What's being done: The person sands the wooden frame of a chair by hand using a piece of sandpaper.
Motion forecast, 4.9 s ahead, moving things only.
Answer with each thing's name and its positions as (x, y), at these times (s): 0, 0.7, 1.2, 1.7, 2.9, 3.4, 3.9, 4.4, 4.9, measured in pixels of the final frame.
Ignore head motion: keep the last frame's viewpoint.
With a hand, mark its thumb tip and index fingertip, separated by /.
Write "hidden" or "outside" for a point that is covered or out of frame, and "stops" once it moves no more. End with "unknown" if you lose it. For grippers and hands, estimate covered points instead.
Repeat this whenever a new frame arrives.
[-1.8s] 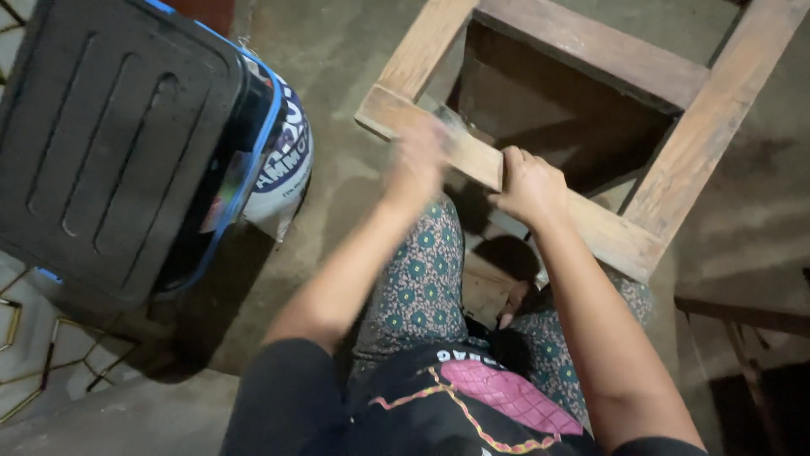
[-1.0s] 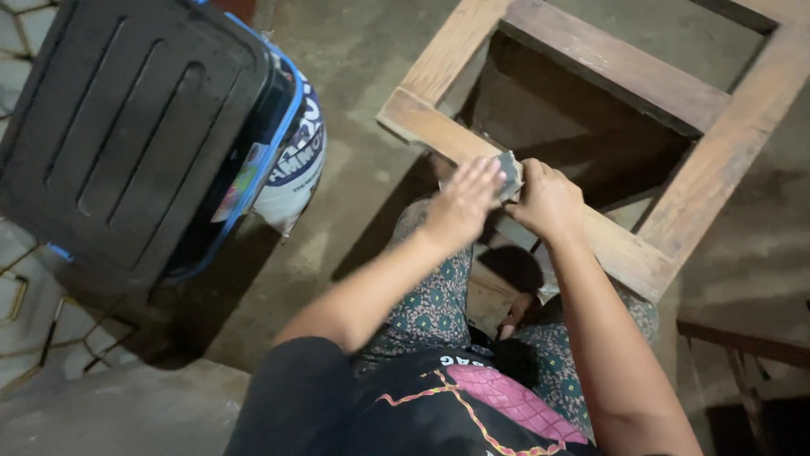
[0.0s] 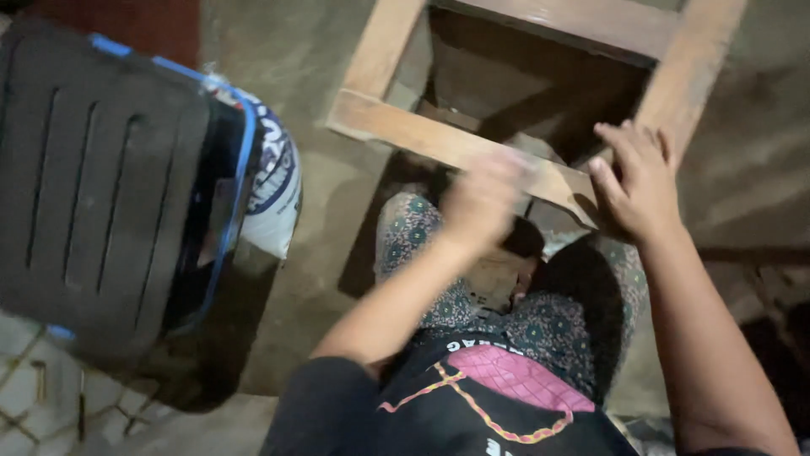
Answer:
folded piece of sandpaper: (516, 170) (487, 142) (535, 159) (549, 164) (357, 94) (354, 98) (356, 96) (360, 100) (405, 119)
left hand: (500, 182)/(518, 159) (482, 167)/(502, 142) (511, 188)/(537, 170) (525, 189)/(549, 166) (378, 116)/(373, 97) (375, 120)/(365, 99) (379, 121)/(369, 104) (392, 124)/(377, 105) (428, 143)/(419, 128)
right hand: (600, 160)/(601, 129) (722, 137)/(683, 110) (717, 131)/(671, 111) (648, 138)/(650, 96) (549, 207)/(555, 172) (550, 207)/(555, 172) (555, 210)/(552, 164) (593, 195)/(618, 148) (670, 188)/(717, 137)

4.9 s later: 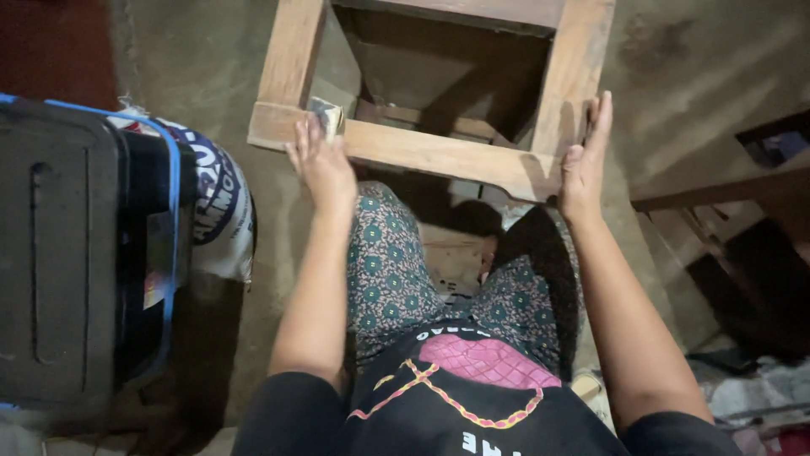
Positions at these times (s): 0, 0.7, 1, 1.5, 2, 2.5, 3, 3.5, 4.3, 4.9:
folded piece of sandpaper: (324, 120) (465, 144) (271, 119) (247, 117) (245, 115) (275, 116) (415, 143) (552, 158) (488, 169) (569, 147)
left hand: (353, 141)/(341, 127) (448, 174)/(462, 153) (299, 140)/(271, 118) (270, 138)/(258, 115) (281, 135)/(266, 114) (293, 134)/(285, 120) (393, 130)/(398, 131) (334, 97)/(316, 78) (334, 102)/(329, 109) (328, 107)/(329, 107)
right hand: (574, 148)/(608, 94) (560, 152)/(588, 104) (517, 167)/(538, 114) (452, 218)/(461, 125) (453, 185)/(451, 137) (433, 199)/(440, 126) (401, 131)/(417, 121) (518, 187)/(534, 142) (491, 196)/(472, 149) (537, 189)/(547, 134)

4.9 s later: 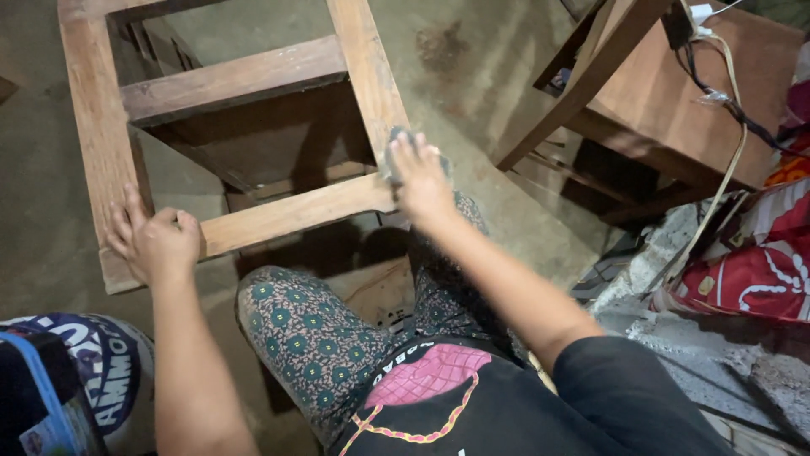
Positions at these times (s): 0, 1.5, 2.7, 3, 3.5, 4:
folded piece of sandpaper: (408, 152) (375, 106) (394, 171) (371, 51) (346, 38) (327, 117)
left hand: (180, 219)/(183, 218) (218, 203)/(219, 217) (276, 201)/(275, 202) (308, 183)/(302, 201) (301, 183)/(297, 199) (308, 152)/(258, 123)
right hand: (404, 197)/(384, 151) (378, 138)/(352, 97) (405, 190)/(364, 157) (377, 85)/(354, 49) (374, 73)/(345, 39) (326, 101)/(328, 104)

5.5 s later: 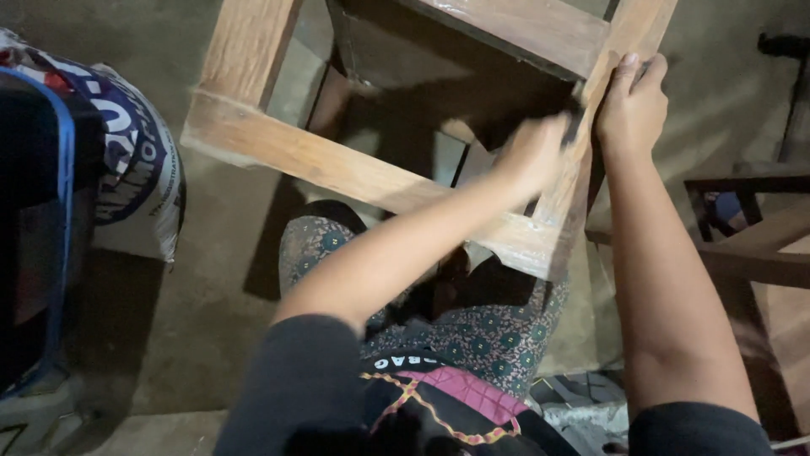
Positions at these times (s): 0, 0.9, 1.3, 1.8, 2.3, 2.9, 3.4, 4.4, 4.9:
folded piece of sandpaper: (571, 123) (579, 109) (581, 111) (582, 124) (573, 125) (569, 152) (568, 139) (563, 125) (552, 151)
left hand: (560, 151)/(559, 166) (556, 124)/(555, 132) (575, 126)/(562, 139) (573, 138)/(569, 145) (566, 135)/(567, 144) (557, 164)/(555, 163) (566, 159)/(558, 154) (561, 142)/(557, 139) (552, 162)/(543, 158)
right hand: (632, 58)/(635, 69) (629, 52)/(643, 63) (628, 51)/(643, 64) (635, 45)/(647, 63) (636, 47)/(645, 67) (631, 43)/(652, 58) (634, 42)/(652, 55) (634, 78)/(631, 103) (632, 77)/(629, 103)

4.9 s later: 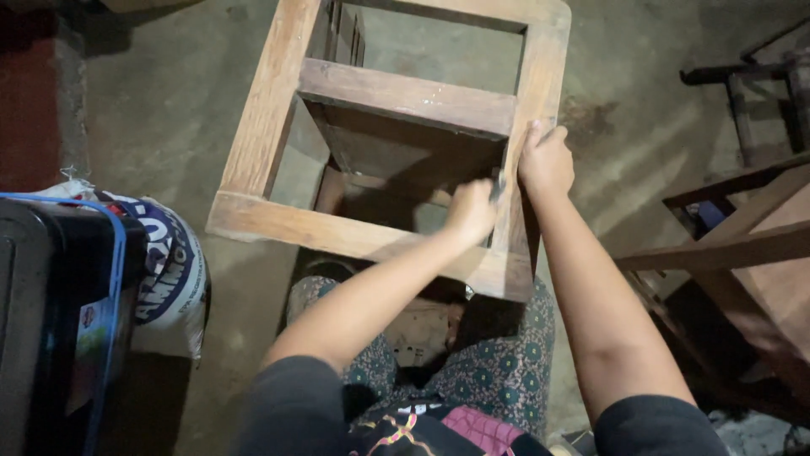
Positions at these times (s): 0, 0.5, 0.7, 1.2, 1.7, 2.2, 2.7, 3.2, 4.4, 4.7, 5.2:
folded piece of sandpaper: (497, 189) (496, 184) (499, 161) (497, 192) (501, 188) (472, 240) (486, 265) (423, 244) (384, 172) (403, 187) (374, 200)
left hand: (499, 197)/(493, 196) (499, 194)/(494, 194) (499, 173)/(498, 172) (493, 204)/(495, 200) (497, 206)/(499, 199) (453, 240)/(458, 243) (472, 266)/(468, 264) (411, 255)/(411, 245) (334, 153)/(337, 163) (411, 180)/(400, 175) (358, 210)/(375, 197)
right hand: (535, 122)/(545, 141) (537, 123)/(545, 142) (536, 122)/(545, 140) (543, 128)/(545, 144) (541, 131)/(546, 143) (531, 134)/(551, 139) (552, 129)/(557, 147) (549, 133)/(552, 149) (414, 174)/(415, 152) (404, 188)/(416, 172) (472, 180)/(490, 150)

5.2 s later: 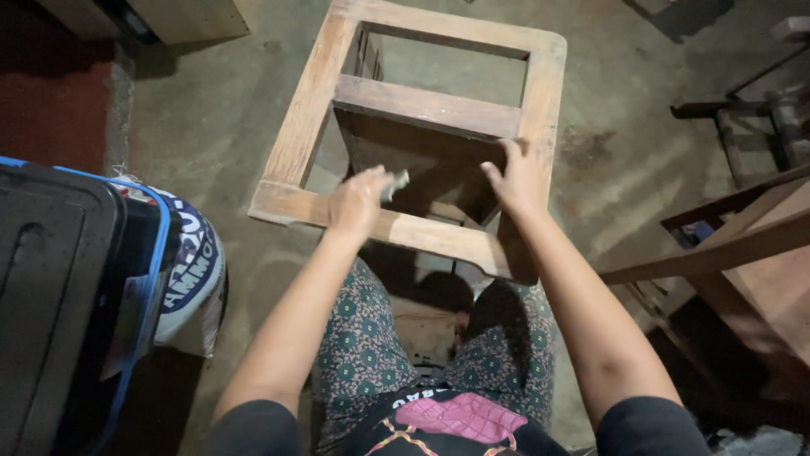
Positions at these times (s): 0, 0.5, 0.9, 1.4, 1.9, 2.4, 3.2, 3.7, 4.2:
folded piece of sandpaper: (394, 185) (384, 206) (400, 214) (469, 233) (362, 185) (480, 230) (351, 195) (359, 198) (420, 206)
left hand: (379, 194)/(395, 183) (375, 214)/(389, 212) (399, 215)/(400, 216) (449, 235)/(453, 234) (335, 191)/(352, 190) (457, 230)/(464, 229) (329, 206)/(343, 202) (364, 204)/(376, 202) (419, 213)/(427, 216)
right hand: (481, 168)/(497, 142) (510, 154)/(547, 131) (508, 155)/(551, 130) (513, 153)/(549, 131) (511, 153)/(546, 130) (510, 154)/(547, 132) (509, 154)/(542, 133) (506, 154)/(540, 131) (509, 154)/(551, 127)

